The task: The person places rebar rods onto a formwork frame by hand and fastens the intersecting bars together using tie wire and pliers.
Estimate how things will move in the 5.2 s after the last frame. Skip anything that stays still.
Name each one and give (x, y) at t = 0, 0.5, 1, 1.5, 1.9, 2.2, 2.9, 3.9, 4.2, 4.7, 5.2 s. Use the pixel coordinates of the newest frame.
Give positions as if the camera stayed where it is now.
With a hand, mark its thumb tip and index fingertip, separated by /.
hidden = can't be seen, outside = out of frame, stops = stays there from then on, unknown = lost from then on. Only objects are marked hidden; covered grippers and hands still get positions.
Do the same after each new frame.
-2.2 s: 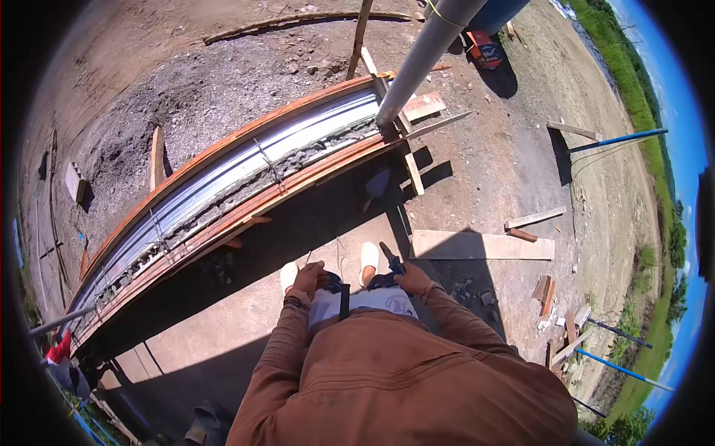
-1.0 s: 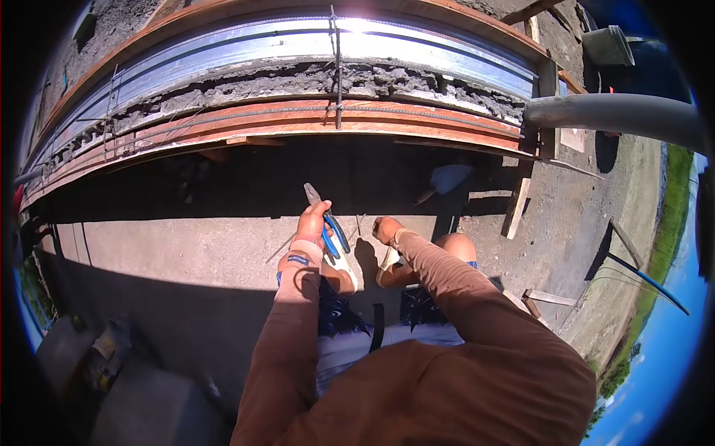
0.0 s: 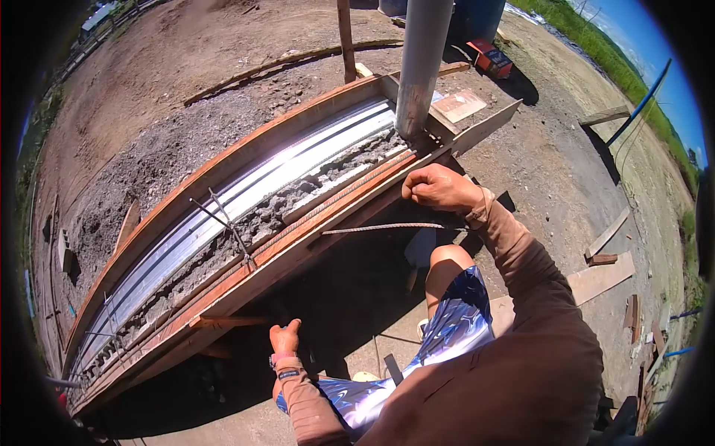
blue-handled pliers: hidden hidden (306, 322) (305, 322) (305, 322) (304, 322) (303, 321) (302, 322) (292, 325) (289, 332) (287, 331)
short rebar rod: (385, 227) (374, 252) (364, 273) (355, 291) (396, 121) (375, 124) (384, 128) (386, 123) (378, 131) (386, 132) (386, 132)
short rusty rebar rod: hidden (376, 353) (376, 353) (376, 353) (376, 353) (376, 353) (376, 353) (376, 353) (376, 353) (378, 354) (310, 190)
left hand: (296, 320)/(288, 333) (310, 315)/(302, 328) (316, 320)/(306, 326) (309, 314)/(301, 327) (315, 315)/(306, 328) (314, 320)/(302, 329) (314, 320)/(300, 325) (311, 319)/(299, 325) (302, 321)/(292, 330) (299, 331)/(290, 334) (298, 328)/(288, 336)
right hand: (414, 193)/(409, 199) (387, 277)/(392, 272) (395, 277)/(395, 274) (375, 286)/(364, 282) (383, 110)/(382, 114) (374, 111)/(374, 113) (388, 110)/(388, 111) (395, 137)/(399, 135) (368, 150)/(372, 147) (371, 343)/(381, 341) (301, 181)/(307, 183)

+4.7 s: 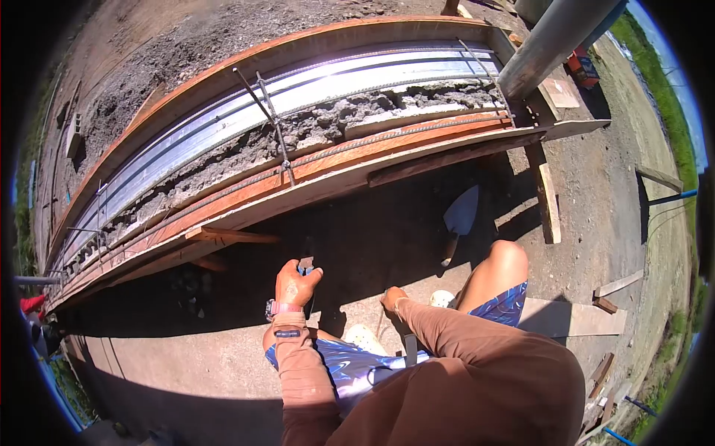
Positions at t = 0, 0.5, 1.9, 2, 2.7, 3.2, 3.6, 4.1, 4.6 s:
blue-handled pliers: (305, 269) (301, 265) (397, 272) (413, 256) (401, 254) (396, 253) (392, 255) (397, 254) (402, 255)
short rusty rebar rod: (382, 312) (414, 107) (388, 89) stops
short rebar rod: hidden hidden hidden hidden (239, 317) (172, 148) (174, 166) (172, 167) (169, 179)
left hand: (318, 270)/(305, 270) (316, 265)/(300, 270) (261, 276)/(261, 274) (269, 296)/(266, 299) (248, 351)/(242, 345) (170, 171)/(174, 164) (179, 183)/(174, 169) (172, 183)/(170, 166) (132, 233)/(129, 226)
right hand: (379, 298)/(389, 298) (403, 91)/(405, 98) (392, 285)/(385, 275) (410, 274)/(402, 259) (403, 270)/(405, 252) (403, 266)/(405, 255) (399, 268)/(402, 256) (403, 267)/(405, 253) (406, 267)/(412, 255)

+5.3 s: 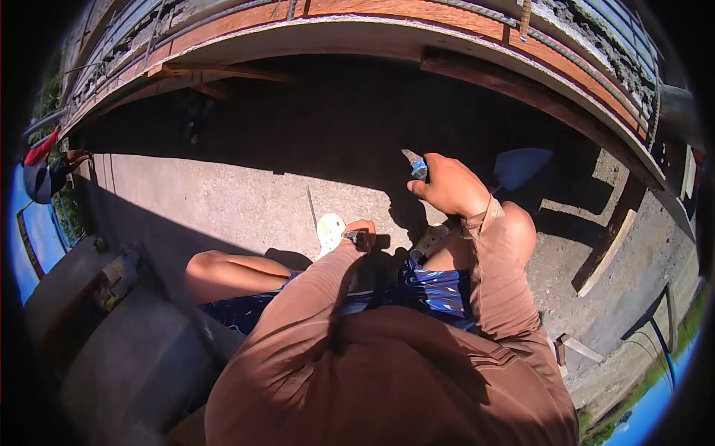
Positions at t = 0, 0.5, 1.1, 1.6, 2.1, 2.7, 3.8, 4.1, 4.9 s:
blue-handled pliers: (418, 167) (424, 169) (430, 171) (434, 195) (425, 191) (425, 191) (418, 178) (419, 179) (428, 182)
short rebar rod: (155, 28) (155, 28) (155, 28) (155, 28) (155, 28) (155, 28) outside outside (167, 2)
short rebar rod with bent tip: hidden (366, 177) (70, 162) (114, 36) (116, 45) stops
left hand: (369, 240)/(368, 237) (309, 134)/(313, 136) (100, 147)/(103, 134) (119, 38)/(123, 29) (123, 57)/(123, 53) (114, 65)/(114, 62) (171, 13)/(171, 15) (176, 13)/(176, 14) (177, 156)/(176, 154)
right hand: (416, 185)/(431, 174) (442, 170)/(458, 170) (420, 190)/(441, 177) (425, 222)/(450, 201) (418, 215)/(441, 196) (414, 213)/(438, 192) (410, 197)/(430, 179) (413, 200)/(430, 180) (418, 195)/(439, 186)

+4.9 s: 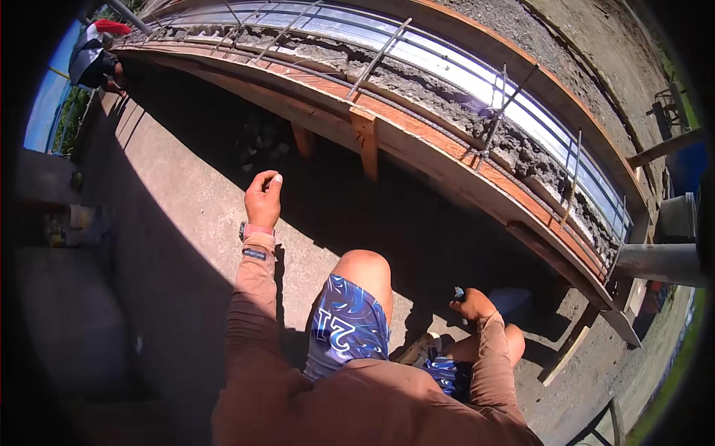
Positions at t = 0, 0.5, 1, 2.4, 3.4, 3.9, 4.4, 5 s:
blue-handled pliers: (459, 295) (459, 298) (462, 287) (456, 292) (437, 289) (402, 370) (478, 416) (473, 359)
short rebar rod: hidden (335, 285) (333, 252) (343, 243) (291, 216) (282, 296) (193, 321) (89, 341)
short rebar rod: hidden hidden hidden (328, 237) (287, 217) (274, 298) (185, 321) (89, 337)
left hand: (280, 182)/(278, 179) (332, 295)/(329, 296) (339, 254)/(335, 252) (342, 246)/(338, 244) (298, 220)/(296, 221) (287, 302)/(286, 310) (219, 440)/(224, 441) (82, 302)/(86, 305)
right hand: (452, 303)/(463, 300) (452, 302)/(462, 297) (457, 297)/(466, 293) (452, 305)/(463, 293) (433, 304)/(445, 291) (391, 370)/(389, 370) (483, 385)/(477, 387) (427, 396)/(443, 387)

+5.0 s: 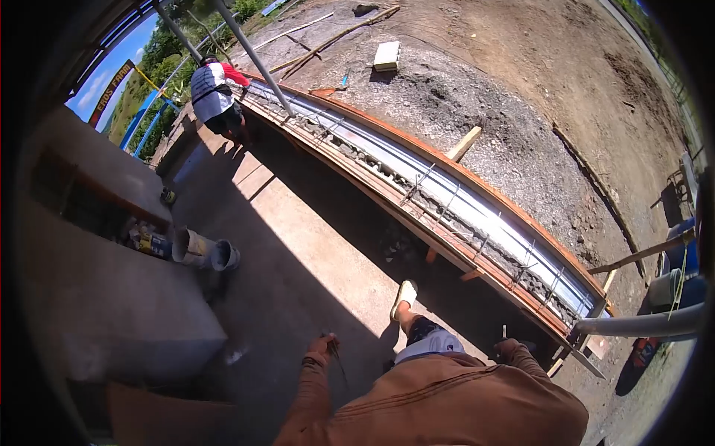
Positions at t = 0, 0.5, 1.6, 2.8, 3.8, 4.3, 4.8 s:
blue-handled pliers: (503, 339) (484, 321) hidden hidden hidden hidden hidden
short rebar rod: (335, 355) (335, 198) (388, 167) (384, 163) stops
short rebar rod: (332, 352) (327, 190) (389, 159) (354, 137) hidden hidden hidden
left hand: (332, 334)/(333, 336) (332, 204)/(329, 201) (386, 176)/(384, 175) (344, 175)/(343, 171) (328, 284)/(333, 285) (406, 323)/(403, 333) (445, 309)/(440, 309)
right hand: (494, 346)/(496, 347) (476, 316)/(478, 318) (256, 331)/(251, 331) (296, 308)/(290, 318) (306, 338)/(314, 351) (356, 324)/(372, 330) (326, 371)/(344, 377)

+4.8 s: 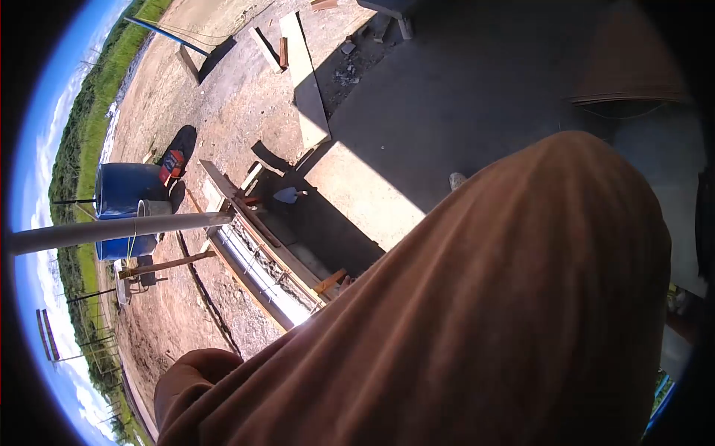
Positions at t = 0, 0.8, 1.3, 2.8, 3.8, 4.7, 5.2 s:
blue-handled pliers: hidden (422, 248) (372, 219) (336, 238) (279, 235) (287, 255) (270, 289)
short rebar rod with bent tip: (345, 347) (345, 347) (345, 347) (345, 347) (345, 347) (327, 356) (298, 369)
left hand: (342, 271)/(347, 271) (404, 261)/(407, 257) (357, 224)/(361, 222) (328, 245)/(331, 237) (349, 319)/(354, 319) (335, 323)/(337, 321) (279, 311)/(280, 306)
right hand: (340, 389)/(327, 374) (491, 96)/(466, 110) (363, 172)/(354, 190) (349, 222)/(328, 225) (274, 233)/(285, 238) (287, 257)/(293, 253) (278, 294)/(279, 289)

